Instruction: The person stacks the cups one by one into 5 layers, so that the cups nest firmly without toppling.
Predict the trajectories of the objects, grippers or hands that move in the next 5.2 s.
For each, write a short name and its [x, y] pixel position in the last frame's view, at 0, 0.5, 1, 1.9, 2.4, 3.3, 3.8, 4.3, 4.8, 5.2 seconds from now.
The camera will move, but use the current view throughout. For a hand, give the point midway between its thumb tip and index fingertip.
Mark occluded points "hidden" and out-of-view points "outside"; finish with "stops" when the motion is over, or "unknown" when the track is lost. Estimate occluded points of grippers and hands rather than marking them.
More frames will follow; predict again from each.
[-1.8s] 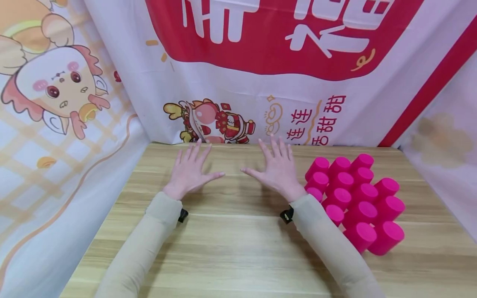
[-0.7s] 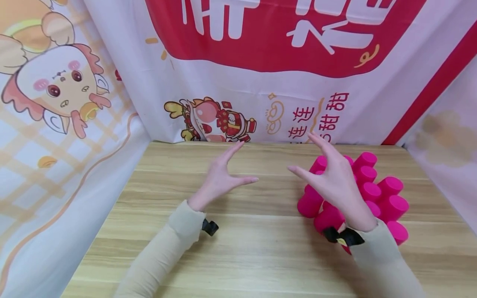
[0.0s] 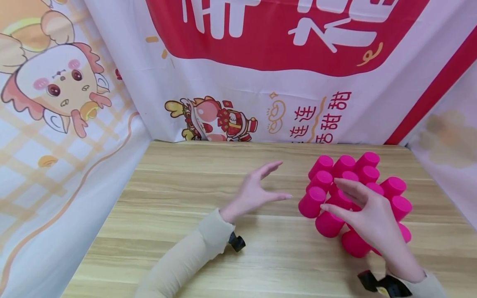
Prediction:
pink plastic cup: [312, 202] [312, 202] [311, 199] [288, 191] [248, 177] [198, 169] [194, 169] stops
pink plastic cup: [329, 223] [329, 223] [327, 221] [325, 220] [324, 220] [304, 208] [286, 208] [255, 196] [234, 178] [223, 171]
left hand: [282, 177] [302, 189] [310, 194] [289, 187] [250, 173] [197, 165] [191, 165] stops
right hand: [327, 190] [329, 203] [325, 208] [324, 212] [323, 212] [306, 203] [285, 202] [255, 190] [231, 170] [219, 163]

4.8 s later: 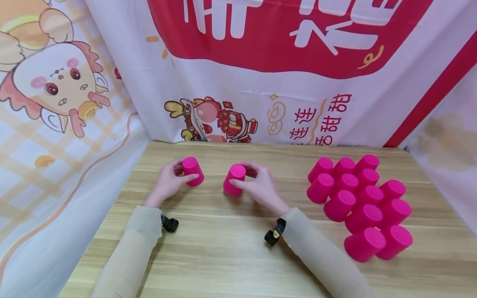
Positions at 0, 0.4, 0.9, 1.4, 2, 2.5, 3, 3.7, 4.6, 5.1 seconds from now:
pink plastic cup: [235, 180] [224, 173] [213, 168] [211, 170] stops
pink plastic cup: [340, 206] [340, 206] [340, 206] [340, 206] [340, 206] [340, 206] [340, 206] [340, 206] [333, 207] [330, 207]
left hand: [190, 167] [190, 167] [190, 167] [189, 167] [186, 152] [208, 153] [237, 165] [280, 179] [313, 183] [320, 180]
right hand: [231, 171] [219, 165] [208, 162] [205, 166] [214, 158] [251, 153] [295, 167] [328, 184] [333, 193] [327, 201]

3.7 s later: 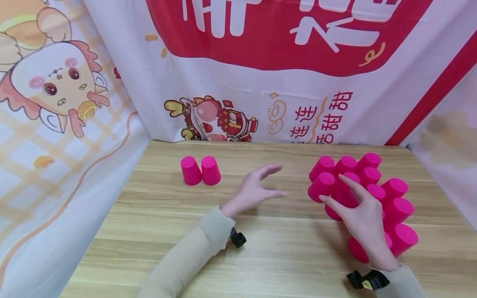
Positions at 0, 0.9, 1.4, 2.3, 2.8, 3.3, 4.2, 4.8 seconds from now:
pink plastic cup: [321, 186] [321, 186] [324, 185] [311, 186] [287, 179] [261, 167] [230, 165] [229, 169]
pink plastic cup: [337, 207] [334, 208] [330, 207] [327, 207] [328, 208] [328, 208] [324, 206] [304, 193]
left hand: [280, 179] [313, 182] [321, 179] [309, 176] [283, 169] [257, 158] [227, 158] [227, 162]
right hand: [329, 184] [334, 193] [329, 200] [326, 201] [327, 201] [328, 201] [323, 200] [306, 187]

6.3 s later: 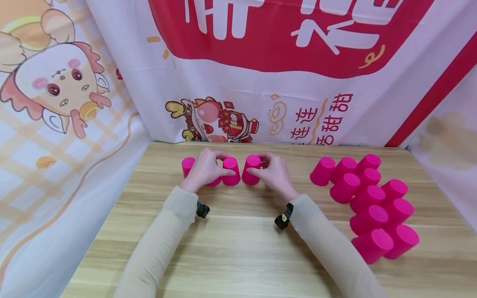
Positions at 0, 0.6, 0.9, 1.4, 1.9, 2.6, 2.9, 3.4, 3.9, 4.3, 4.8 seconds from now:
pink plastic cup: [373, 246] [373, 246] [373, 246] [373, 246] [373, 246] [416, 246] [423, 250] stops
left hand: [229, 164] [229, 164] [229, 157] [246, 158] [270, 171] [292, 181] [303, 173] [320, 160] [323, 162] [324, 163] [328, 167]
right hand: [248, 162] [245, 165] [256, 161] [284, 161] [310, 172] [342, 172] [344, 173] [339, 175] [334, 181] stops

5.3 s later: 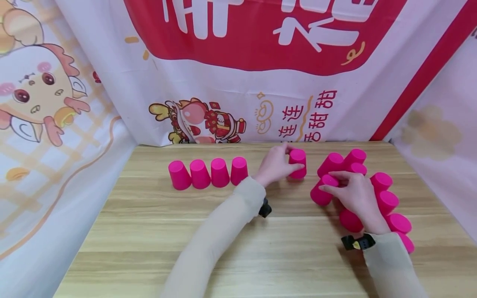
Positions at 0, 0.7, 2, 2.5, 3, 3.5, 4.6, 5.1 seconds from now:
pink plastic cup: [297, 164] [266, 163] [258, 171] stops
pink plastic cup: [324, 190] [323, 190] [324, 190] [318, 190] [305, 177] [283, 162] [249, 152] [249, 152]
left hand: [296, 156] [264, 157] [257, 160] [244, 159] [234, 173] [232, 187] [227, 201] [227, 202]
right hand: [322, 178] [322, 178] [321, 180] [317, 182] [304, 169] [284, 154] [246, 144] [247, 143]

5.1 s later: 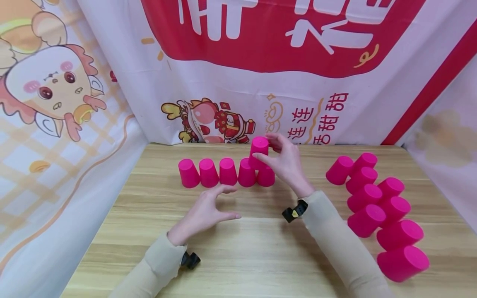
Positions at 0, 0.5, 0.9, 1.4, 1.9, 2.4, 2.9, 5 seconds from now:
pink plastic cup: [403, 262] [403, 262] [403, 262] [403, 262] [403, 262] [403, 262] [408, 260] [332, 179]
left hand: [235, 201] [246, 201] [263, 203] [302, 213] [361, 248] [391, 259] [402, 259] [335, 176]
right hand: [256, 144] [278, 146] [318, 152] [395, 159] [430, 189] [417, 217] [412, 221] [409, 221]

